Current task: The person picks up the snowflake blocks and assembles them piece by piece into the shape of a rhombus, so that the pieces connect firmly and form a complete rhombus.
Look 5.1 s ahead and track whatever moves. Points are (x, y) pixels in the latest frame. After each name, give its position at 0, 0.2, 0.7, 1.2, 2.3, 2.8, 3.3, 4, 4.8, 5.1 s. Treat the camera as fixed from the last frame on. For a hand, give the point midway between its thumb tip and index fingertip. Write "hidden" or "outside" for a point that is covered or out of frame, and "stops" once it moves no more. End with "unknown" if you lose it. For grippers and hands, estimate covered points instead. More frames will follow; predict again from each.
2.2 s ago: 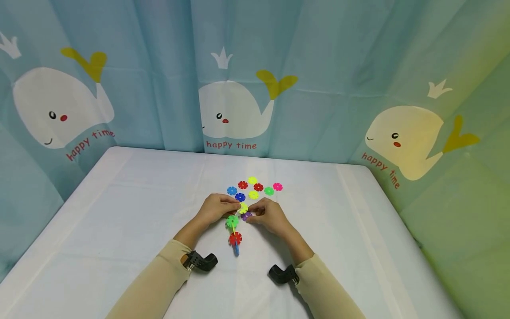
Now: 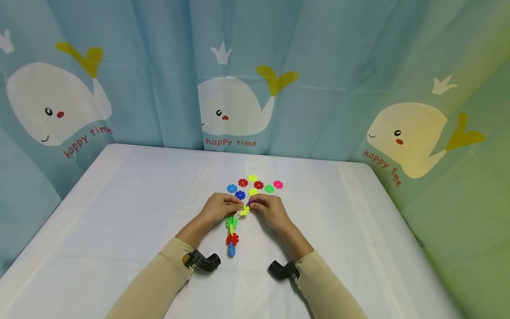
pink snowflake block: (278, 184) (278, 184) (278, 184) (278, 184) (280, 184) (277, 193) (261, 196) (257, 197) (253, 201) (252, 201)
right hand: (259, 204) (258, 204) (259, 205) (268, 199) (288, 186) (288, 192) (273, 194) (268, 193) (264, 197) (263, 198)

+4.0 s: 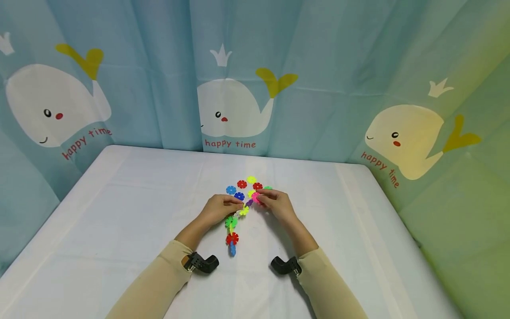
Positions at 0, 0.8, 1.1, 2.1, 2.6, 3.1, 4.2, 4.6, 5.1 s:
purple snowflake block: (249, 203) (247, 206) (246, 206) (245, 203) (245, 204) (245, 204) (245, 207) (245, 207) (240, 209)
pink snowflake block: (257, 198) (252, 203) (251, 203) (251, 201) (250, 201) (249, 202) (248, 204) (248, 203) (244, 204)
right hand: (267, 195) (263, 199) (262, 199) (262, 197) (261, 198) (261, 199) stops

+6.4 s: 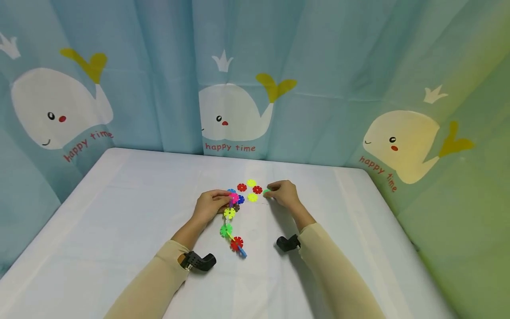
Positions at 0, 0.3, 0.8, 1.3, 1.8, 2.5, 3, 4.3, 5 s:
pink snowflake block: (233, 198) (234, 199) (236, 201) (243, 204) (243, 206) stops
green snowflake block: (267, 192) (268, 193) (262, 204) (253, 208) (251, 207) (249, 208) stops
left hand: (241, 196) (241, 197) (244, 198) (252, 201) stops
right hand: (276, 190) (278, 194) (272, 202) (264, 209) (262, 210) (260, 212) (259, 212) (267, 188) (276, 190)

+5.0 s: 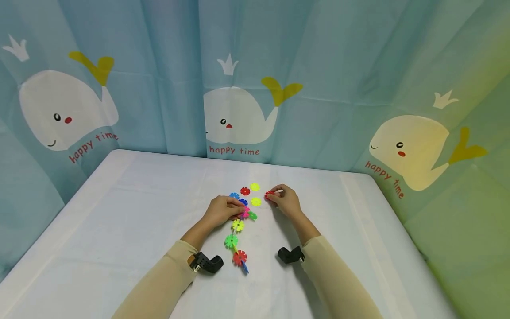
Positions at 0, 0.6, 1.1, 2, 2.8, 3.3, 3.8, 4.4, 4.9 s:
red snowflake block: (269, 195) (266, 218) (262, 221) (261, 222) (262, 223) (254, 214) stops
yellow snowflake block: (256, 201) (256, 201) (256, 201) (256, 201) (256, 201) (256, 201) (260, 200) (265, 214) (262, 214)
right hand: (280, 194) (277, 216) (271, 217) (270, 217) (270, 215) (270, 198) (270, 201) (277, 215) (275, 216)

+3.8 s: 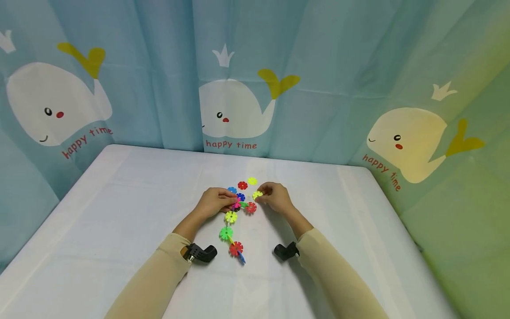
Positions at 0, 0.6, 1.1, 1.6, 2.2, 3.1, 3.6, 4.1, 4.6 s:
yellow snowflake block: (257, 195) (263, 209) (260, 209) (260, 210) (259, 210) (252, 212) stops
yellow snowflake block: (253, 181) (253, 181) (253, 181) (253, 181) (253, 181) (253, 181) (252, 180) (257, 182) (264, 202)
right hand: (267, 196) (275, 209) (273, 211) (271, 212) (270, 212) (273, 189) (262, 179) (267, 181) (276, 199)

